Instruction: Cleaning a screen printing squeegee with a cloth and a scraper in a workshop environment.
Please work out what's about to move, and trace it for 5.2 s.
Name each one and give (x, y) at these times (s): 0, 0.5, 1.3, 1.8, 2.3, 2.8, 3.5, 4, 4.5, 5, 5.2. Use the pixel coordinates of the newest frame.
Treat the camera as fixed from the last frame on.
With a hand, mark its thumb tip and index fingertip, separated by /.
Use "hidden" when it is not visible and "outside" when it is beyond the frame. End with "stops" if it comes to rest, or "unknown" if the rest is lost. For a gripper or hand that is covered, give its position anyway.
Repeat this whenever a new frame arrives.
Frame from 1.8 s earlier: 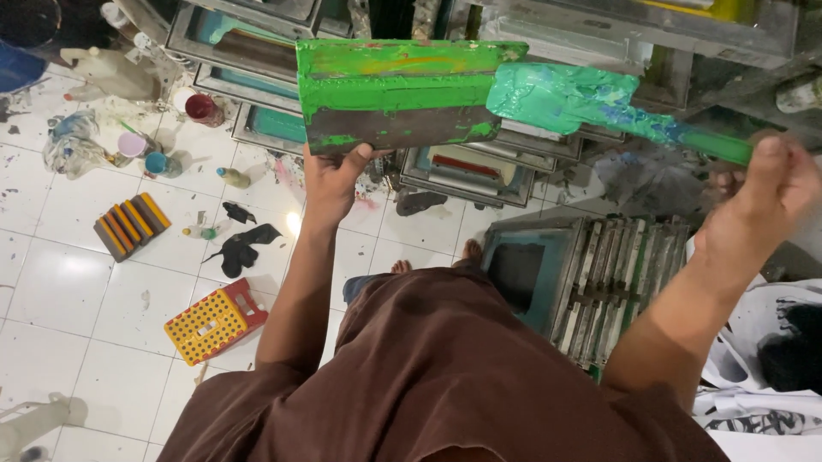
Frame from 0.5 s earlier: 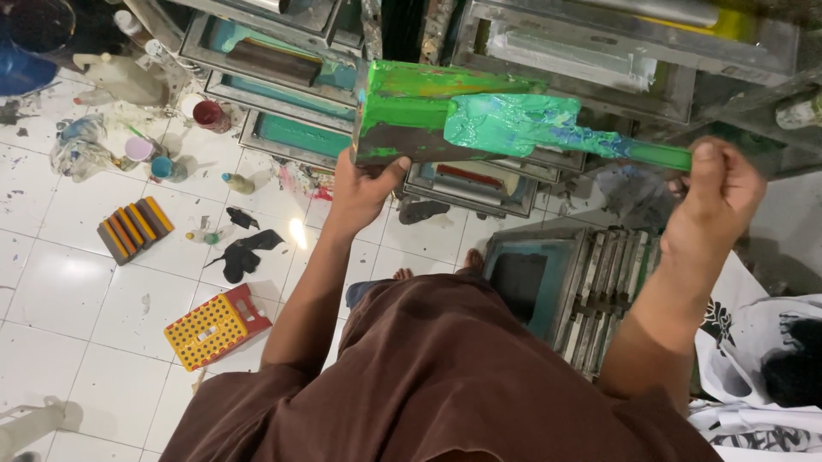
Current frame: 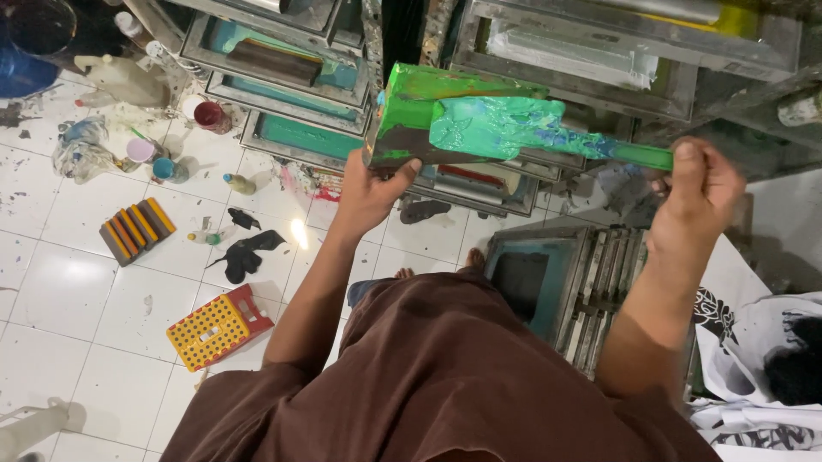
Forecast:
green ink-covered squeegee: (444, 118) (453, 122) (423, 105) (414, 103) (418, 103) (443, 115) (464, 129) (472, 131) (449, 111) (417, 90) (419, 91)
green ink-caked spatula scraper: (559, 139) (545, 141) (634, 116) (631, 120) (620, 117) (592, 117) (560, 117) (551, 119) (581, 114) (611, 126) (603, 126)
left hand: (418, 161)/(416, 157) (427, 165)/(408, 181) (386, 146)/(385, 131) (374, 143)/(373, 131) (385, 147)/(387, 145) (408, 154)/(405, 156) (434, 168)/(411, 187) (445, 172)/(427, 186) (420, 153)/(420, 147) (382, 136)/(383, 124) (385, 136)/(383, 134)
right hand: (687, 146)/(669, 155) (667, 151)/(649, 160) (759, 170)/(754, 178) (757, 162)/(742, 195) (743, 156)/(724, 186) (717, 151)/(698, 175) (681, 153)/(665, 164) (671, 160)/(650, 170) (697, 158)/(681, 176) (739, 167)/(722, 203) (725, 168)/(719, 178)

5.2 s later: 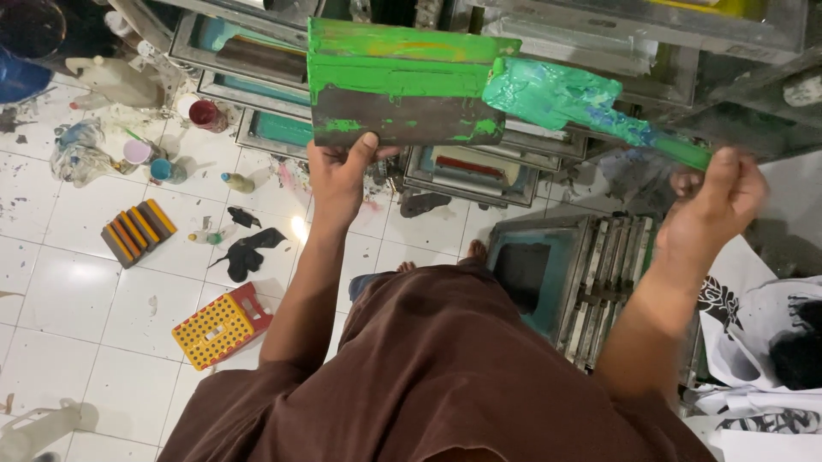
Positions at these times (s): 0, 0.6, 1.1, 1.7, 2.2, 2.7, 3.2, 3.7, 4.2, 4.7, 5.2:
green ink-covered squeegee: (408, 85) (421, 94) (433, 106) (432, 112) (427, 112) (413, 110) (418, 117) (422, 121) stops
green ink-caked spatula scraper: (601, 114) (560, 115) (523, 120) (519, 119) (519, 121) (534, 105) (576, 82) (564, 82) (572, 87) (561, 96) (562, 96)
left hand: (376, 133)/(374, 130) (396, 143)/(399, 142) (416, 155)/(406, 175) (423, 159)/(417, 167) (420, 160)/(415, 167) (412, 157)/(395, 173) (415, 161)/(403, 132) (417, 166)/(404, 133) stops
right hand: (728, 154)/(722, 165) (685, 146)/(670, 159) (648, 158)/(629, 161) (646, 156)/(620, 170) (641, 157)/(618, 165) (641, 153)/(617, 165) (697, 157)/(675, 167) (688, 155)/(661, 167) (694, 159)/(668, 175) (683, 163)/(659, 179) (666, 161)/(652, 178)

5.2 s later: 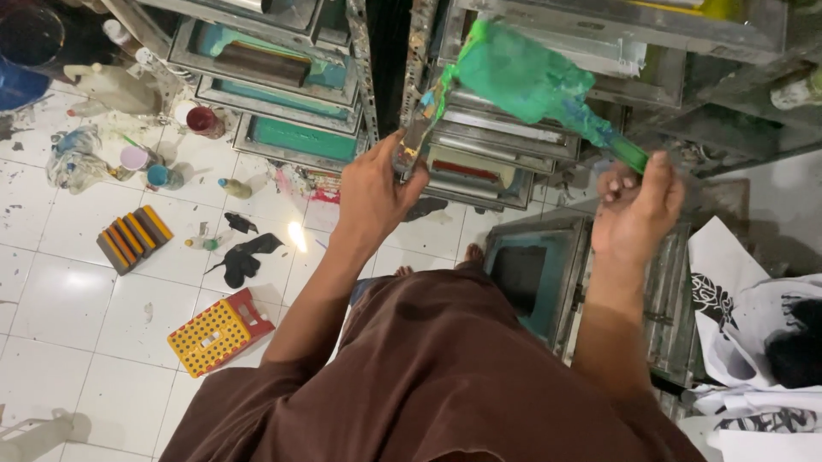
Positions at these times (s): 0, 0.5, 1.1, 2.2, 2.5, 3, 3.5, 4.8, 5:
green ink-covered squeegee: (426, 121) (412, 88) (389, 85) (406, 87) (399, 82) (398, 87) (413, 92) (433, 106) (435, 99)
green ink-caked spatula scraper: (557, 98) (599, 124) (597, 143) (589, 148) (623, 119) (608, 109) (596, 116) (534, 122) (554, 114)
left hand: (420, 166)/(409, 133) (373, 134)/(364, 119) (356, 141)/(331, 123) (374, 141)/(347, 126) (356, 132)/(340, 130) (359, 138)/(342, 137) (377, 139)/(378, 128) (415, 148)/(398, 181) (404, 145)/(381, 179)
right hand: (660, 159)/(646, 177) (716, 176)/(709, 181) (724, 168)/(700, 185) (717, 170)/(695, 177) (752, 171)/(734, 183) (733, 151)/(717, 181) (721, 148)/(700, 171) (664, 155)/(644, 166) (683, 157)/(670, 159)

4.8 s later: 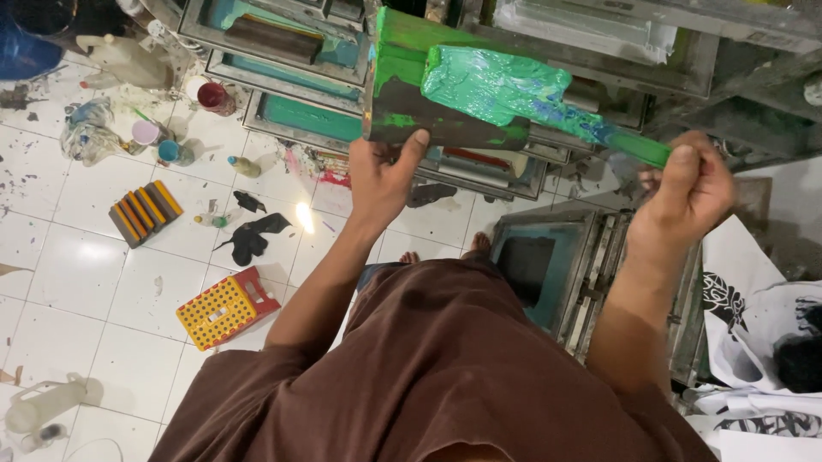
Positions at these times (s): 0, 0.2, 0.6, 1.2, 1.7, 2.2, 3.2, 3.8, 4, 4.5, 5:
green ink-covered squeegee: (444, 87) (447, 80) (418, 73) (428, 81) (430, 78) (420, 79) (450, 107) (397, 85) (395, 92) (422, 105) (424, 106)
green ink-caked spatula scraper: (550, 108) (570, 100) (645, 106) (611, 111) (583, 110) (654, 88) (554, 97) (624, 90) (607, 88) (606, 38) (580, 35)
left hand: (424, 131)/(405, 165) (412, 128)/(388, 162) (375, 130)/(356, 100) (390, 137)/(386, 124) (392, 131)/(392, 119) (379, 132)/(368, 101) (438, 148)/(424, 111) (367, 136)/(362, 125) (358, 130)/(362, 120) (385, 141)/(381, 140) (391, 163)/(384, 138)
right hand: (685, 148)/(663, 159) (705, 150)/(691, 152) (783, 168)/(770, 181) (753, 146)/(731, 156) (726, 139)/(697, 152) (785, 149)/(778, 154) (691, 147)/(666, 161) (735, 157)/(706, 169) (715, 148)/(688, 173) (685, 98)/(663, 114) (664, 98)/(643, 126)

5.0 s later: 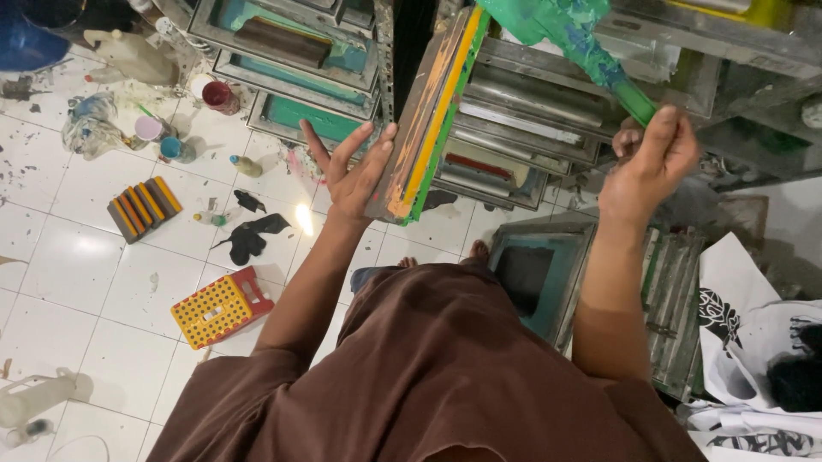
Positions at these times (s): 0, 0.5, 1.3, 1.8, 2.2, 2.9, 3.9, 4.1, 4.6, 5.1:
green ink-covered squeegee: (430, 113) (422, 107) (407, 114) (407, 113) (407, 113) (421, 98) (713, 132) (654, 104) (696, 103) (637, 108)
green ink-caked spatula scraper: (586, 49) (569, 54) (514, 81) (503, 100) (500, 108) (607, 100) outside outside outside hidden
left hand: (396, 168)/(390, 143) (400, 161)/(389, 137) (412, 170)/(391, 117) (415, 151)/(393, 110) (416, 139)/(389, 105) (383, 132)/(382, 133) (628, 164)/(635, 112) (595, 130)/(598, 109) (659, 117)/(662, 93) (617, 133)/(600, 107)
right hand: (667, 114)/(645, 141) (651, 119)/(632, 149) (619, 146)/(602, 171) (609, 161)/(581, 190) (596, 179)/(575, 185) (674, 177)/(661, 196) outside/(816, 357) outside/(810, 337) outside outside

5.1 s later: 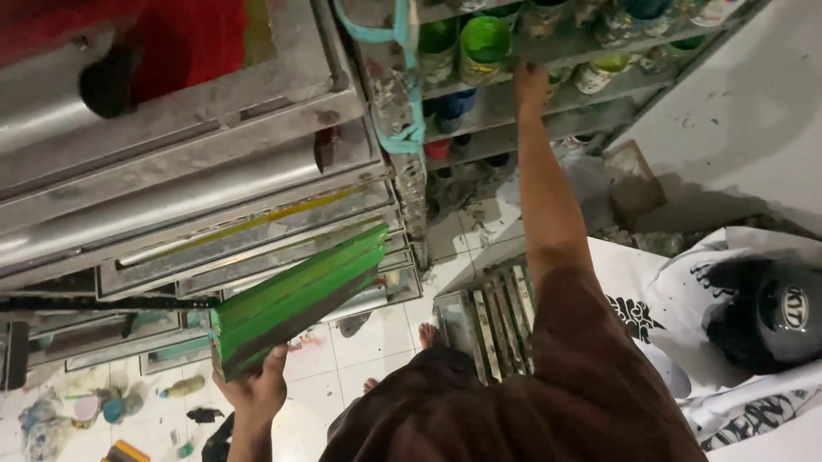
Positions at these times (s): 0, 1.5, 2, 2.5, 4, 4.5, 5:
green ink-covered squeegee: (299, 300) (277, 304) (280, 294) (326, 265) (306, 277) (191, 378) outside
green ink-caked spatula scraper: hidden hidden (558, 62) (548, 163) hidden hidden hidden
left hand: (280, 344)/(259, 327) (262, 343)/(216, 329) (258, 334)/(227, 323) (298, 294)/(289, 272) (272, 325)/(284, 307) (169, 421)/(143, 395) outside
right hand: (521, 62)/(510, 77) (535, 21)/(533, 38) (585, 96)/(573, 97) (569, 219)/(559, 228) (509, 227)/(518, 211) (349, 308)/(349, 300) (212, 407)/(208, 401)

